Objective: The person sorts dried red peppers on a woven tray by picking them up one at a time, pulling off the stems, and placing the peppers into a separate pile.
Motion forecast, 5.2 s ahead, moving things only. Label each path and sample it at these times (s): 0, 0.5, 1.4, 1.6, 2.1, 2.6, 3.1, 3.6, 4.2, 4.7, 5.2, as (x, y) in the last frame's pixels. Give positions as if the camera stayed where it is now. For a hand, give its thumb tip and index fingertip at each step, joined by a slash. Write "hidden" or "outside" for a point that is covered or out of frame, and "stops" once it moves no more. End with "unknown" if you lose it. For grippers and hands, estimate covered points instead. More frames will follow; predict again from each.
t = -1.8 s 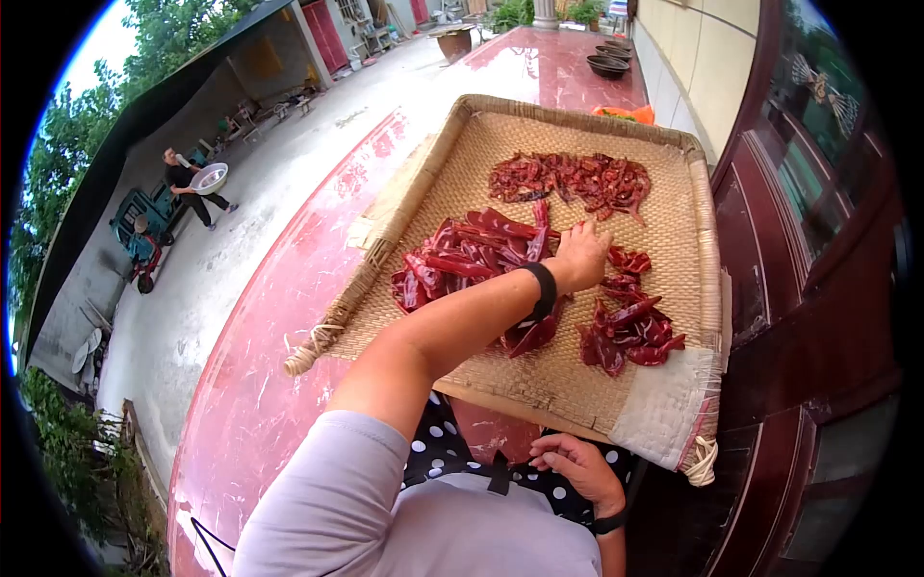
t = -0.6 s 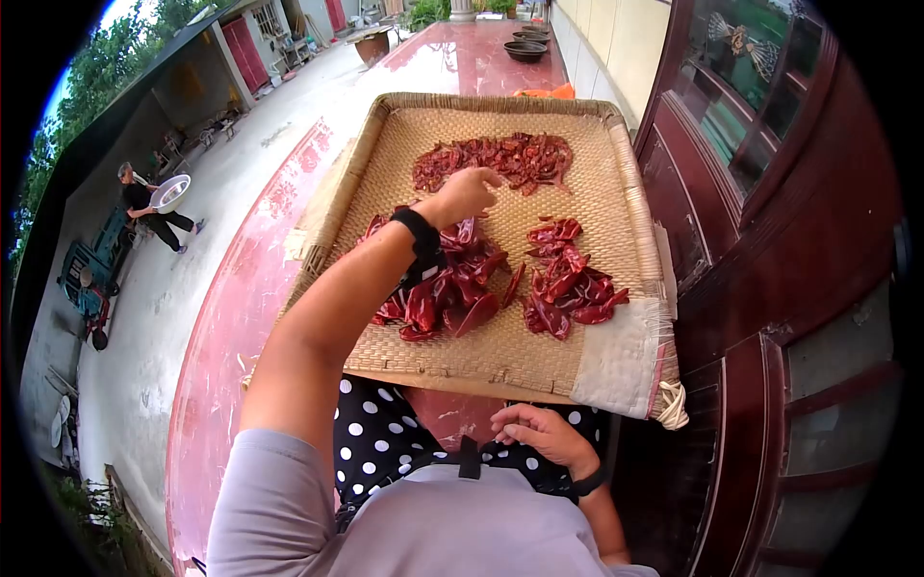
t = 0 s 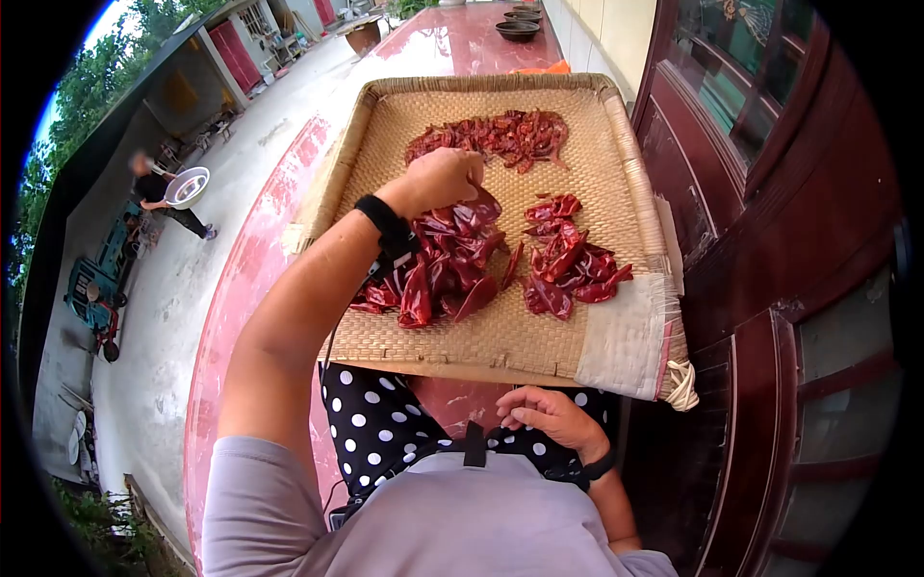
broad dried red pepper: (484, 199) (504, 228) (460, 258) (446, 265) (467, 275) (563, 259) (552, 253) stops
wrinkled dried red pepper: hidden hidden hidden hidden hidden hidden (435, 279) (423, 282) (436, 296) (438, 305) (471, 303)
left hand: (473, 193)/(473, 181) (489, 238)/(485, 236) (458, 302)/(462, 283) (458, 309)/(462, 283) (469, 310)/(480, 291) (421, 287)/(409, 264) (401, 299)/(400, 281) (409, 283)/(404, 272) (412, 298)/(409, 273) (415, 309)/(412, 288) (394, 280)/(394, 268)
right hand: (515, 414)/(499, 406) (514, 417)/(498, 408) (516, 360)/(512, 336) (501, 298)/(505, 269) (538, 291)/(543, 239) (585, 272)/(601, 231) (464, 289)/(475, 252) (441, 289)/(448, 260) (447, 322)/(438, 283) (448, 322)/(440, 292) (494, 295)/(479, 267)

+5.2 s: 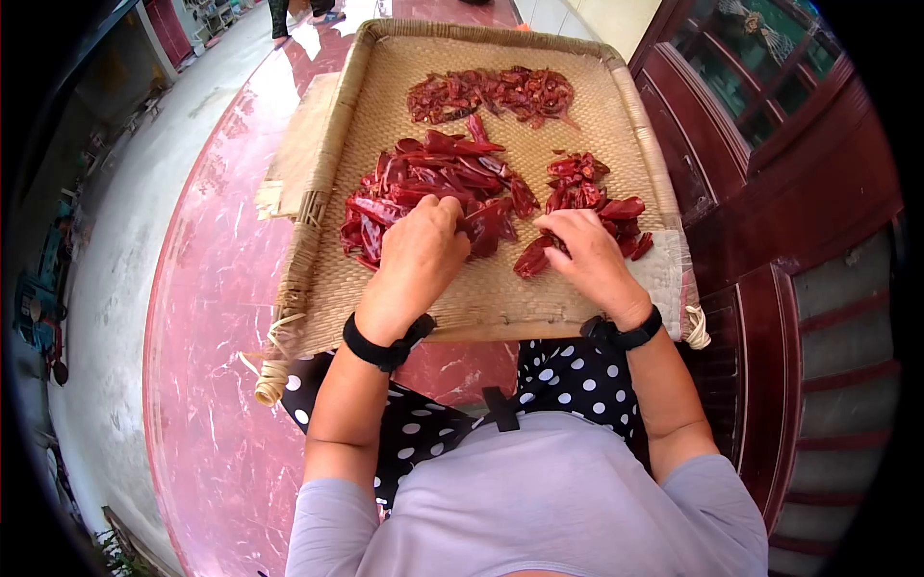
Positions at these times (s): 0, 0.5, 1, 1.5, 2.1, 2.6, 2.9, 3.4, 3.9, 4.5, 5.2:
wrinkled dried red pepper: (534, 257) (572, 246) hidden hidden hidden hidden hidden hidden hidden hidden hidden
slender dried red pepper: hidden (475, 229) (531, 260) hidden hidden hidden hidden hidden hidden hidden hidden
small dark red pepper: (521, 196) (521, 196) (521, 196) (519, 191) (538, 166) hidden hidden hidden hidden hidden hidden
short dried red pepper: hidden hidden hidden hidden hidden (498, 216) (502, 212) (555, 168) hidden hidden hidden
left hand: (454, 234)/(450, 220) (459, 245)/(459, 222) (508, 279)/(509, 255) (425, 233)/(422, 190) (400, 230)/(403, 208) (396, 212)/(397, 181) (406, 208)/(405, 181) (403, 210)/(402, 186) (400, 206)/(398, 183) (393, 206)/(393, 184) (394, 215)/(391, 181)
right hand: (558, 248)/(544, 219) (578, 248)/(579, 237) (555, 254)/(545, 241) (528, 205)/(531, 170) (540, 184)/(546, 171) (629, 170)/(621, 158) (516, 214)/(513, 188) (576, 183)/(569, 161) (550, 175)/(542, 147) (570, 151)/(566, 148) (497, 149)/(486, 145)

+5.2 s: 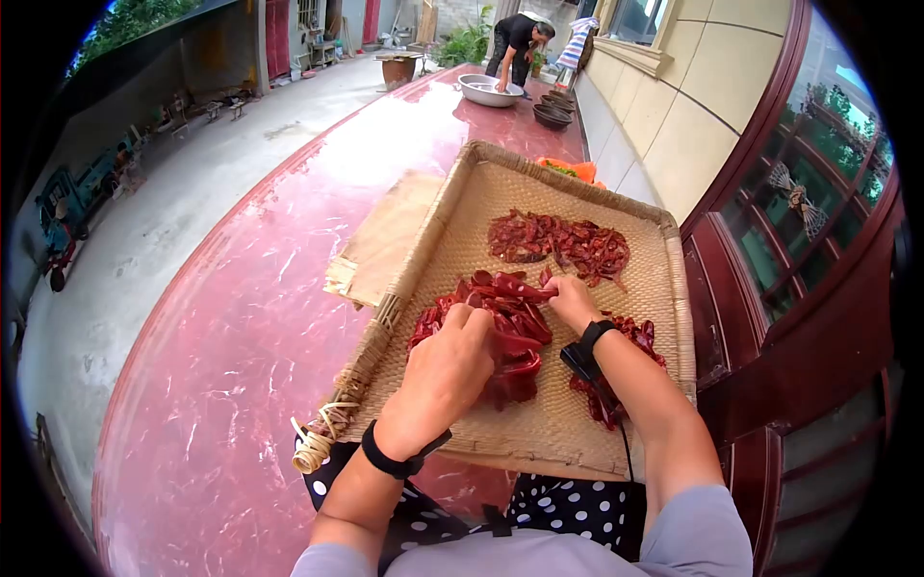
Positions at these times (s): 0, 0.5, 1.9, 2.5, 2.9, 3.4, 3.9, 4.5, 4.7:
pointed dried red pepper: (528, 291) (648, 326) hidden hidden hidden hidden hidden hidden hidden
long dried red pepper: hidden (534, 352) (558, 375) (551, 386) (649, 341) (652, 345) (652, 345) hidden hidden
left hand: (480, 355)/(486, 327) (496, 365)/(501, 337) (541, 385)/(523, 377) (533, 394)/(536, 374) (472, 369)/(472, 335) (480, 384)/(482, 352) (481, 384)/(482, 354) (474, 385)/(478, 355) (473, 382)/(475, 353)
right hand: (556, 300)/(547, 294) (670, 328)/(666, 315) (598, 380)/(598, 354) (564, 401)/(562, 376) (662, 356)/(663, 339) (547, 326)/(554, 313) (530, 314)/(531, 318) (654, 317)/(656, 304) (613, 313)/(613, 302)

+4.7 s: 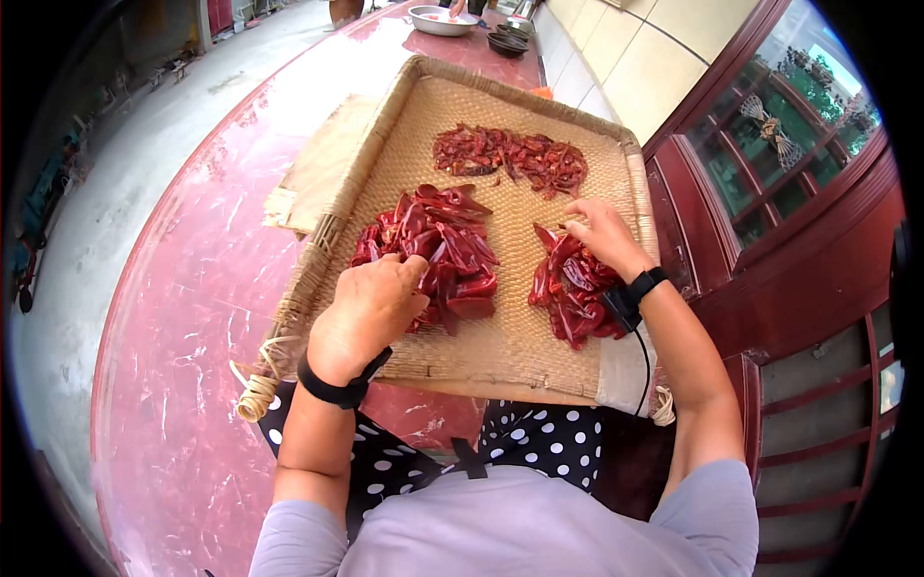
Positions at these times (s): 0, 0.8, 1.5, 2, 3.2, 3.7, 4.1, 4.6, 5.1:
plump glossy red pepper: hidden hidden (447, 197) (460, 194) (479, 198) (492, 194) (600, 271) (612, 292) hidden
left hand: (419, 299)/(419, 267) (415, 304)/(419, 268) (415, 302)/(417, 268) (422, 300)/(424, 267) (416, 302)/(419, 269) (423, 301)/(427, 268) (442, 309)/(451, 277) (474, 313)/(470, 302) (488, 333)/(492, 307)
right hand: (571, 224)/(571, 212) (581, 214)/(565, 205) (460, 214)/(442, 184) (472, 206)/(479, 196) (534, 268)/(527, 236) (486, 217)/(487, 218) (608, 287)/(610, 265) (582, 363)/(587, 343) (621, 344)/(635, 320)

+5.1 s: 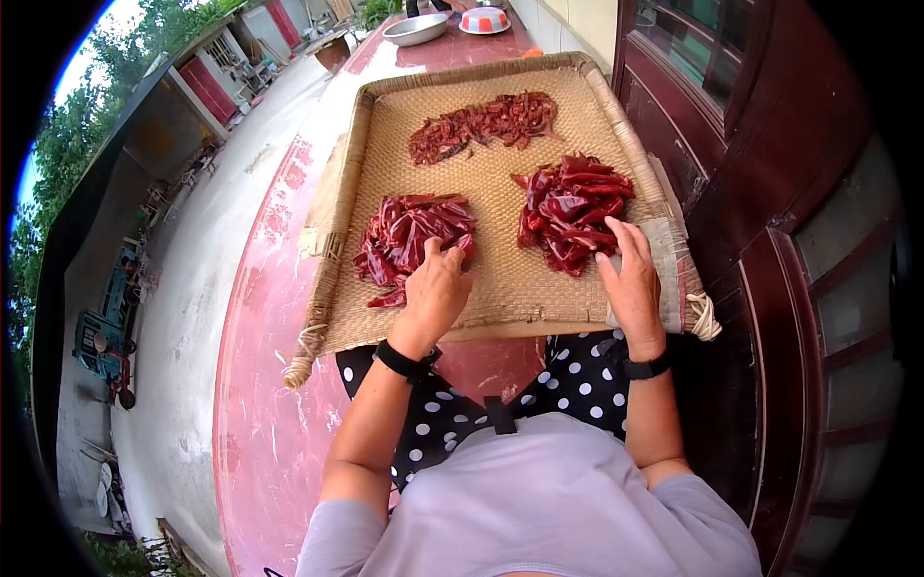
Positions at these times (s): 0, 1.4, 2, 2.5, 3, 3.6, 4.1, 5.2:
wide dried red pepper: (462, 250) (462, 256) (597, 213) hidden hidden hidden hidden hidden
dark dried red pepper: hidden hidden (446, 234) (507, 247) (599, 220) hidden hidden hidden
long dark red pepper: hidden hidden hidden hidden hidden (401, 235) (501, 266) (559, 207)
left hand: (465, 281)/(461, 258) (478, 287)/(479, 276) (430, 240)/(433, 226) (495, 264)/(492, 236) (422, 246)/(419, 228) (409, 258)/(401, 257) (493, 278)/(494, 256) (435, 253)/(435, 248)
right hand: (602, 255)/(608, 225) (523, 283)/(525, 247) (600, 223)/(600, 201) (534, 261)/(533, 230) (602, 228)/(617, 197) (578, 249)/(575, 232) (516, 274)/(509, 245) (540, 253)/(541, 224)

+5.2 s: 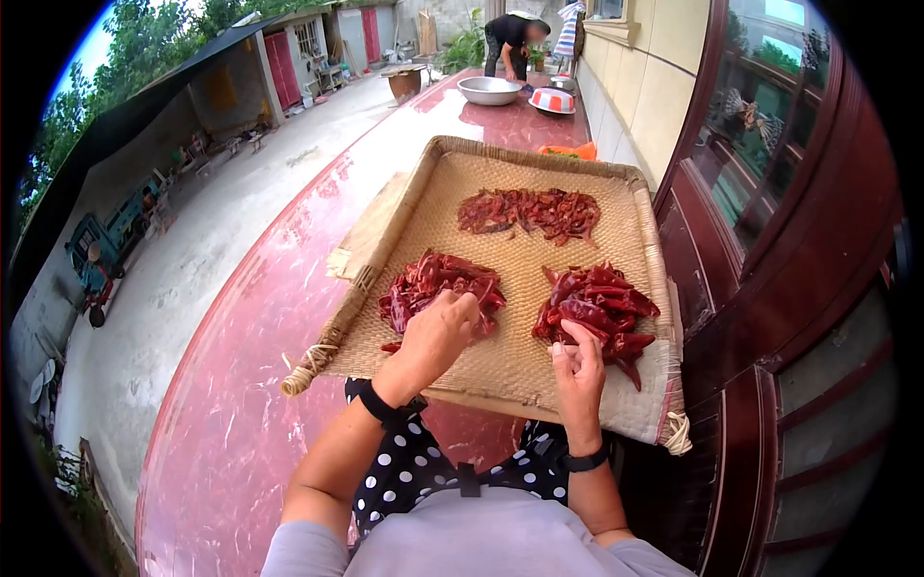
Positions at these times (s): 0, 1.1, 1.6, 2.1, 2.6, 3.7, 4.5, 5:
long dark red pepper: hidden hidden (493, 291) (539, 331) (540, 356) (593, 310) (583, 329) (583, 329)
tapered dried red pepper: (407, 348) (407, 348) (407, 348) (407, 348) (407, 348) (407, 348) (430, 338) (497, 337)
left hand: (467, 321)/(468, 317) (448, 323)/(455, 311) (477, 298)/(481, 283) (531, 348)/(537, 316) (534, 370)/(547, 330) (482, 356)/(487, 331) (423, 347)/(422, 330) (489, 351)/(485, 335)
right hand: (557, 348)/(564, 324) (591, 317)/(603, 298) (520, 371)/(514, 355) (549, 354)/(580, 326) (566, 351)/(565, 340) (600, 320)/(609, 298) (552, 350)/(548, 335) (506, 370)/(527, 330)

